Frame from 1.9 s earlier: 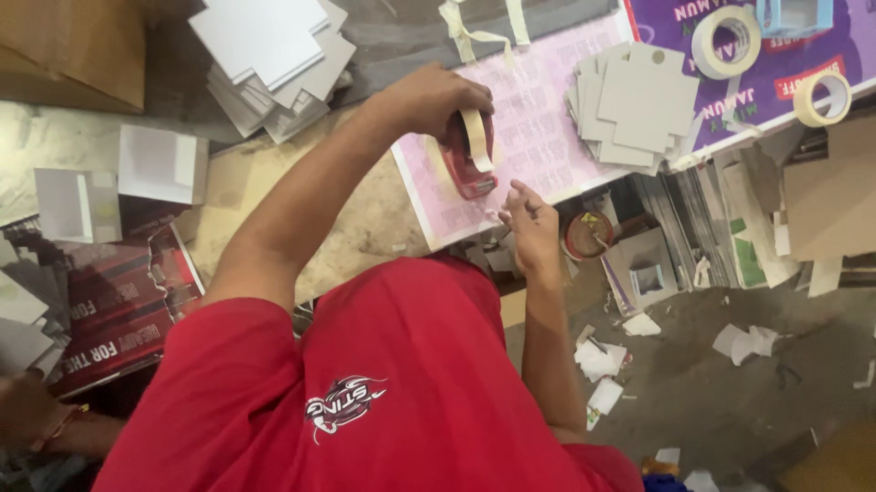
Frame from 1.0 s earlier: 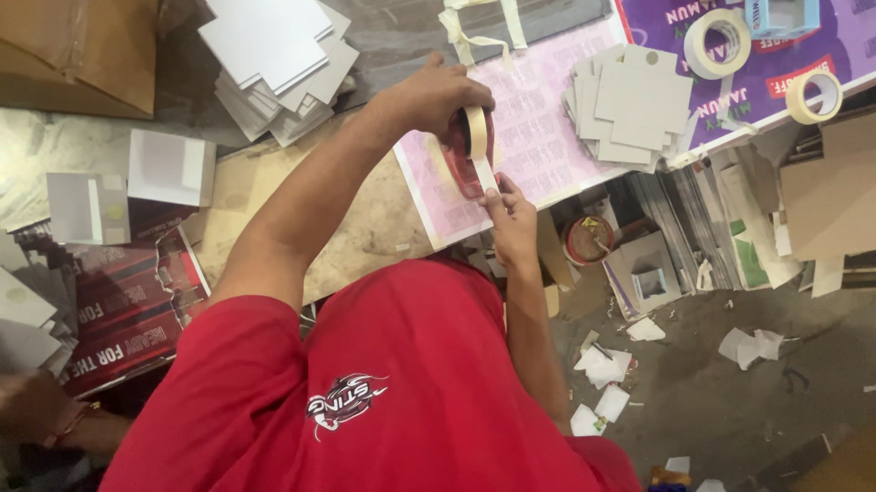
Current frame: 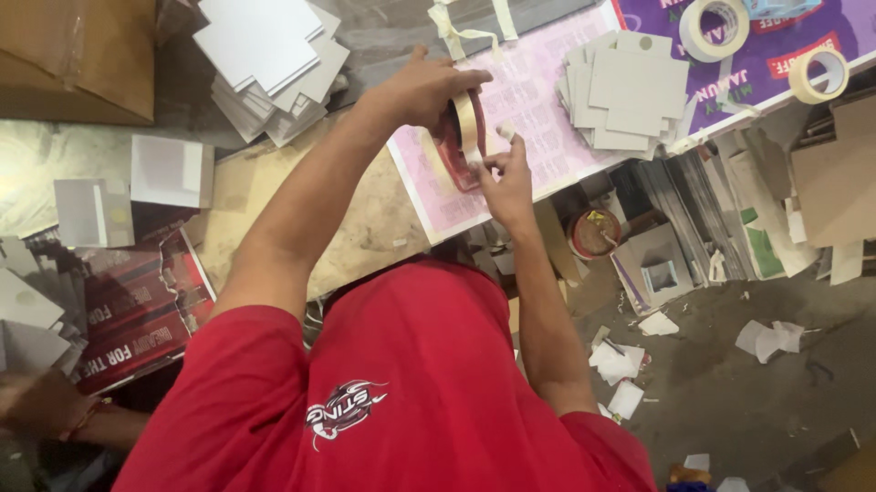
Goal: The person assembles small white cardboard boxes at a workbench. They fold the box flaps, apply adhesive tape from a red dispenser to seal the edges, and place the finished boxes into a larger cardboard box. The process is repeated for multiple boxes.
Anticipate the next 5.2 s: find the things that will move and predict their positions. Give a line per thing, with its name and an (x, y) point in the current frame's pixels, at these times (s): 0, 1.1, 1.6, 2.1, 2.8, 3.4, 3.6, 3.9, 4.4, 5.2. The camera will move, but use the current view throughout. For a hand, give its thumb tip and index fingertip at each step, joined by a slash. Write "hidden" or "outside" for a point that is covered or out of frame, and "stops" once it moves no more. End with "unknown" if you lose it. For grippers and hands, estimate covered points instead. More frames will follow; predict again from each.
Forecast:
white cardboard box blank: (257, 36) (257, 36) (189, 30) outside (261, 165) (297, 159) (281, 167) (290, 174) (291, 182) (279, 184)
masking tape strips: (505, 133) (477, 227) (375, 233) (369, 243) (351, 184) (336, 134) (316, 139) (344, 148) (322, 129) (303, 156)
left hand: (435, 140)/(485, 81) (361, 171)/(341, 134) (227, 75)/(186, 23) (106, 3)/outside (278, 237)/(276, 224) (259, 169)/(247, 138) (246, 165)/(237, 145) (247, 169)/(248, 164) (262, 186)/(255, 185) (268, 207)/(262, 166)
right hand: (475, 166)/(500, 132) (462, 256)/(483, 218) (356, 257)/(388, 216) (345, 262)/(381, 234) (299, 168)/(297, 130) (322, 161)/(336, 125) (315, 166)/(319, 137) (329, 177)/(327, 142) (316, 179)/(320, 138) (298, 190)/(295, 148)

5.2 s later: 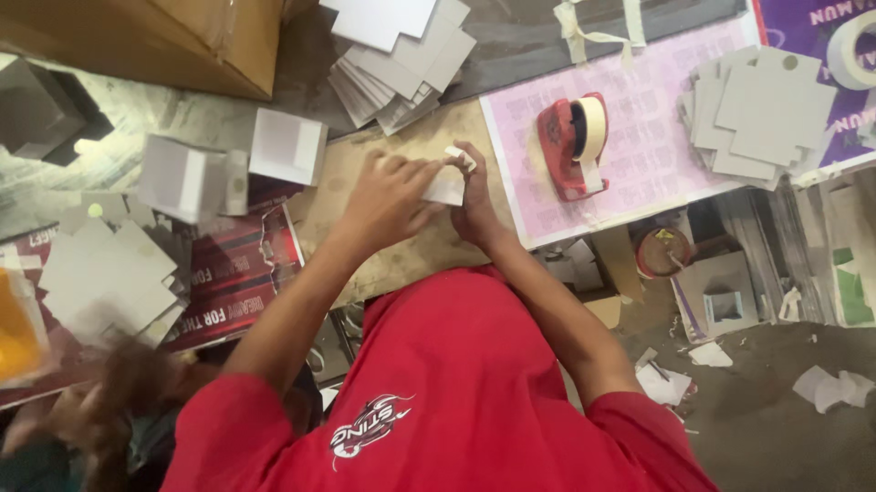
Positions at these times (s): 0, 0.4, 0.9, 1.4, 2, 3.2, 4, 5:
white cardboard box blank: (438, 184) (451, 183) (448, 182) (450, 186) (447, 187) (443, 181) (417, 165) (461, 192)
masking tape strips: (460, 157) (467, 150) (464, 151) (465, 154) (490, 188) (462, 171) (477, 135) (471, 165)
left hand: (428, 207)/(433, 167) (453, 203)/(456, 164) (450, 203)/(458, 166) (453, 207)/(458, 169) (448, 203)/(452, 168) (441, 194)/(448, 162) (449, 214)/(444, 190) (465, 217)/(477, 180)
right hand: (444, 190)/(457, 150) (439, 178)/(471, 139) (431, 183)/(465, 139) (431, 185)/(466, 143) (493, 188)/(522, 157) (456, 179)/(457, 162) (459, 172)/(467, 138) (472, 201)/(460, 163)

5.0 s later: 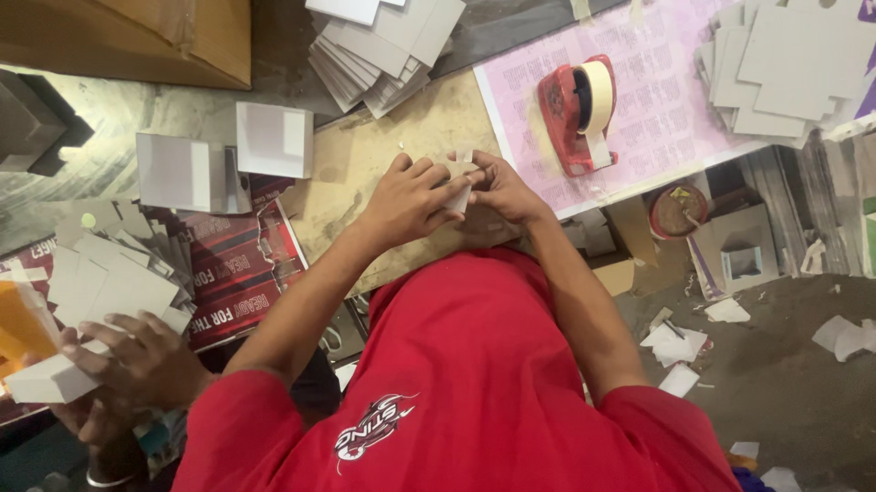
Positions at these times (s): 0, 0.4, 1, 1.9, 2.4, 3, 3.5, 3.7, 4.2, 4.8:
white cardboard box blank: (453, 191) (455, 191) (456, 194) (446, 205) (443, 201) (455, 198) (441, 174) (422, 168) (428, 181) (438, 184)
masking tape strips: (463, 159) (464, 157) (470, 160) (462, 200) (464, 195) hidden hidden hidden hidden hidden
left hand: (458, 219)/(469, 179) (458, 216)/(471, 177) (460, 219)/(471, 182) (451, 221)/(453, 186) (452, 222)/(451, 160) (466, 222)/(465, 178) (449, 189)/(434, 166) (419, 152)/(417, 146) (420, 165)/(424, 161) (430, 169)/(435, 165)
right hand: (466, 199)/(451, 156) (465, 197)/(452, 159) (466, 202)/(458, 160) (459, 199)/(463, 219) (459, 191)/(463, 193) (475, 200)/(467, 195) (496, 187)/(499, 167) (573, 165)/(594, 146) (623, 158)/(612, 158) (625, 165)/(611, 165)

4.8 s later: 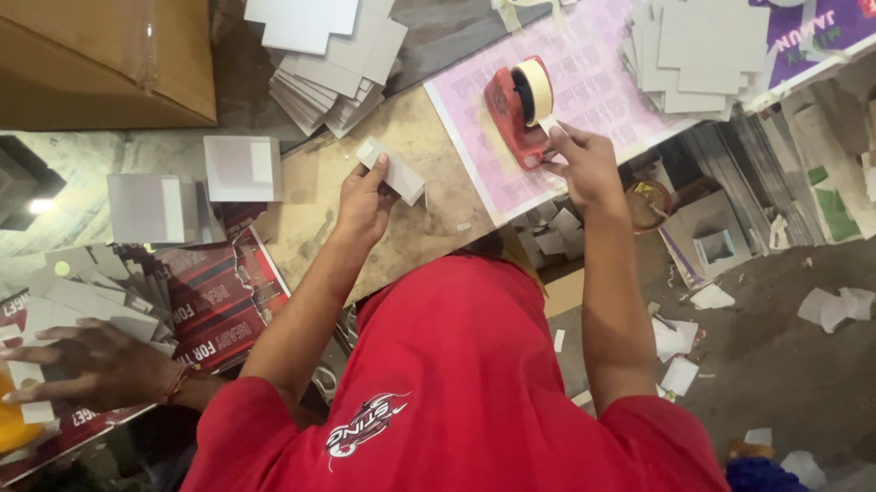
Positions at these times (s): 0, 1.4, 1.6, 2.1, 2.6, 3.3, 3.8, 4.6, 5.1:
white cardboard box blank: (391, 172) (397, 156) (395, 156) (403, 169) (407, 164) (426, 159) stops
masking tape strips: (552, 128) (586, 133) (609, 136) (509, 137) (408, 137) (424, 123) (430, 122) (504, 112) (472, 108)
left hand: (381, 158)/(387, 156) (386, 143)/(392, 145) (386, 143)/(393, 150) (393, 164)/(404, 164) (408, 181)/(404, 142) (428, 176)/(422, 136) (432, 178)/(428, 138) (431, 182)/(429, 141) (431, 178)/(421, 140)
right hand: (554, 131)/(543, 134) (553, 156)/(578, 133) (581, 160)/(610, 138) (449, 190)/(467, 124) (428, 172)/(414, 122) (408, 168)/(431, 111) (410, 172)/(437, 113) (468, 158)/(494, 112) (442, 174)/(466, 103)

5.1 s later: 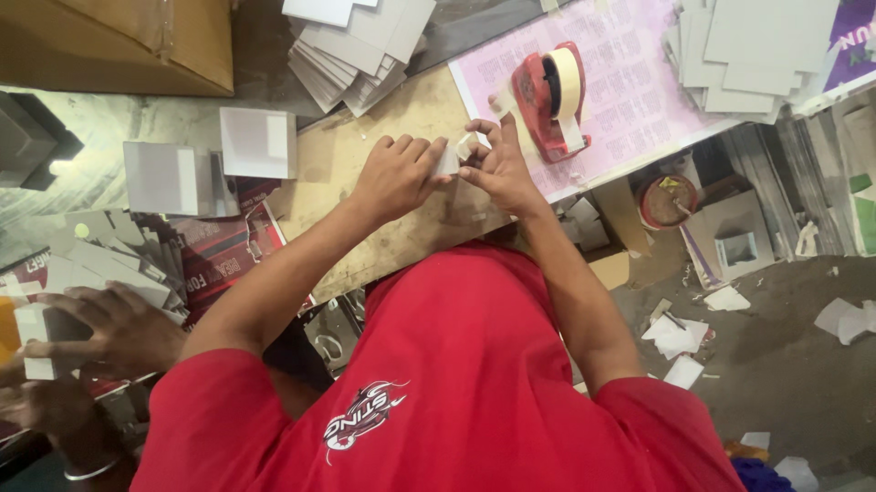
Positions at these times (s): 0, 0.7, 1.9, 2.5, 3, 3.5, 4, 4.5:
white cardboard box blank: (443, 161) (450, 162) (453, 157) (449, 159) (444, 160) (445, 161) (447, 164) (417, 161)
masking tape strips: (498, 105) (493, 113) (480, 98) (484, 99) (464, 107) (465, 119) (482, 136) (483, 142)
left hand: (448, 179)/(441, 137) (453, 178)/(449, 139) (455, 174)/(455, 134) (452, 174)/(449, 137) (453, 175)/(451, 134) (455, 176)/(447, 134) (455, 180)/(445, 145) (449, 202)/(431, 173)
right hand: (460, 174)/(492, 99) (465, 178)/(487, 106) (467, 156)/(475, 95) (458, 158)/(479, 93) (454, 152)/(457, 110) (453, 150)/(458, 117) (464, 156)/(472, 138) (464, 154)/(473, 137)

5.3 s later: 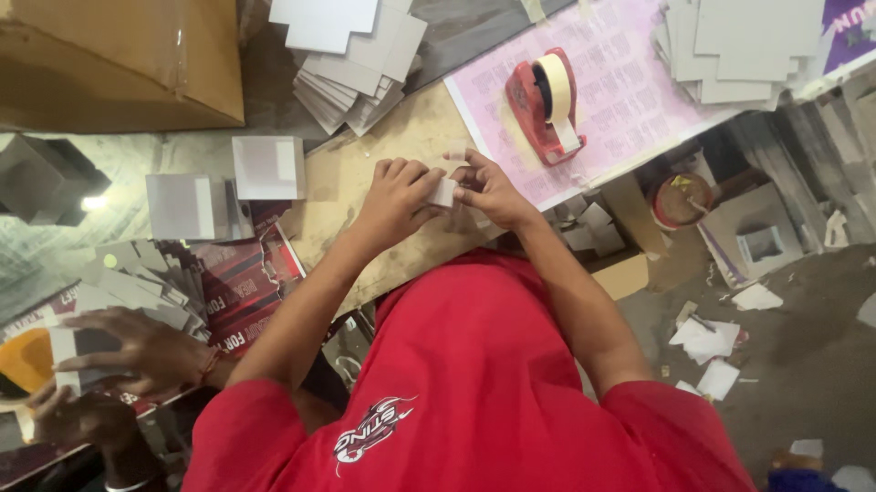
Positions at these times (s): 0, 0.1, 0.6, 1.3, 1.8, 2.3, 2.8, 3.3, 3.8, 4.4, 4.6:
white cardboard box blank: (439, 191) (446, 192) (461, 199) (461, 194) (455, 195) (454, 200) (452, 202) (455, 203) (453, 199) (453, 207) (466, 225)
masking tape strips: (456, 154) (463, 156) (478, 160) (480, 156) (482, 157) (469, 204) hidden hidden hidden hidden hidden
left hand: (442, 213)/(442, 173) (449, 214)/(449, 174) (467, 216)/(466, 182) (467, 211)/(467, 177) (463, 211)/(462, 178) (458, 216)/(456, 182) (454, 219)/(455, 184) (458, 218)/(454, 184) (459, 218)/(458, 184) (460, 227)/(458, 188) (466, 248)/(472, 202)
right hand: (452, 193)/(444, 157) (458, 193)/(451, 158) (471, 200)/(465, 166) (471, 195)/(469, 164) (474, 189)/(476, 162) (470, 202)/(467, 213) (457, 201)/(466, 214) (462, 190)/(453, 201) (466, 207)/(456, 198) (464, 211)/(455, 199) (491, 231)/(476, 220)

